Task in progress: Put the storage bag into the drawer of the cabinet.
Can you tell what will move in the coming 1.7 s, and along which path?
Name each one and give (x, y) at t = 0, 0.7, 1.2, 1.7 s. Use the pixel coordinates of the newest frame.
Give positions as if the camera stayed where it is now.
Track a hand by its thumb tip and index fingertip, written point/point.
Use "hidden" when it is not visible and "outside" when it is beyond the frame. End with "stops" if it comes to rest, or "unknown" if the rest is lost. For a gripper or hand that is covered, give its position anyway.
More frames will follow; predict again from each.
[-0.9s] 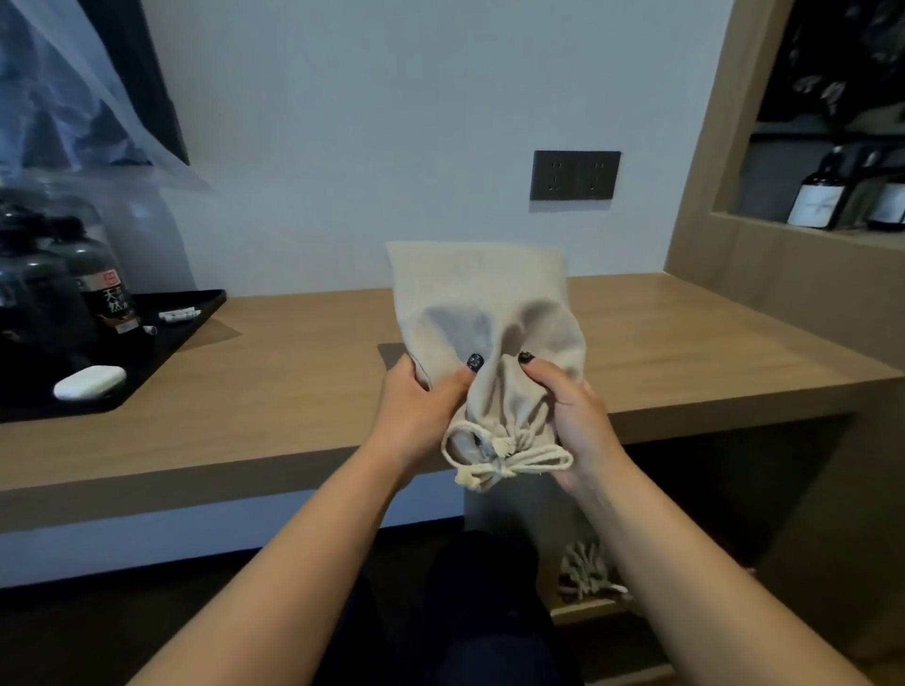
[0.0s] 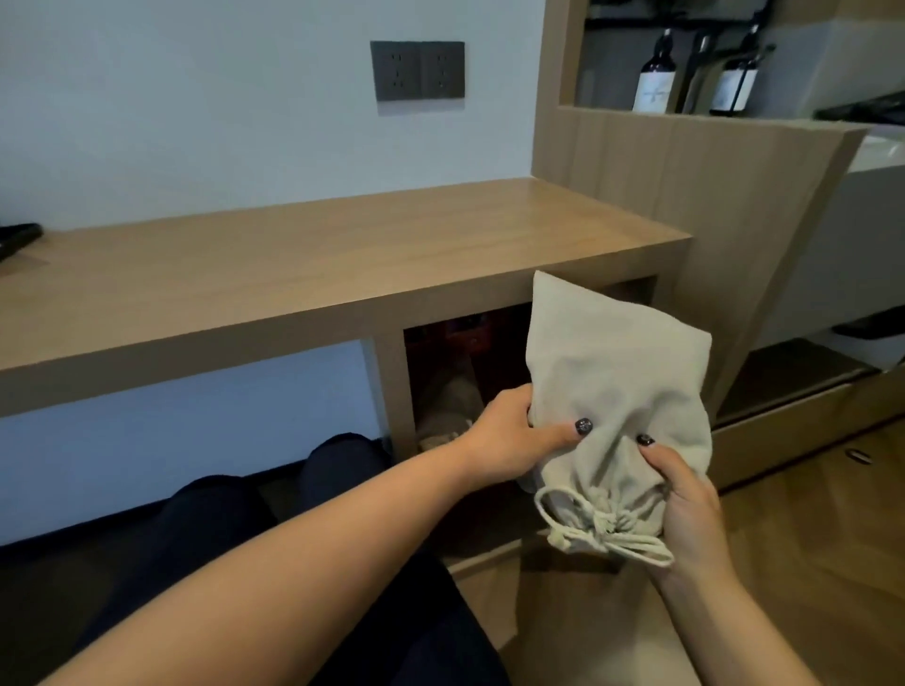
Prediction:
beige drawstring storage bag: (617, 410) (552, 412) (537, 398) (528, 396)
left hand: (584, 422)/(575, 401) (503, 435)/(516, 417) (493, 419)/(488, 413) (504, 411)/(484, 411)
right hand: (637, 446)/(637, 430) (574, 414)/(577, 419) (552, 401)/(564, 405) (535, 388)/(550, 393)

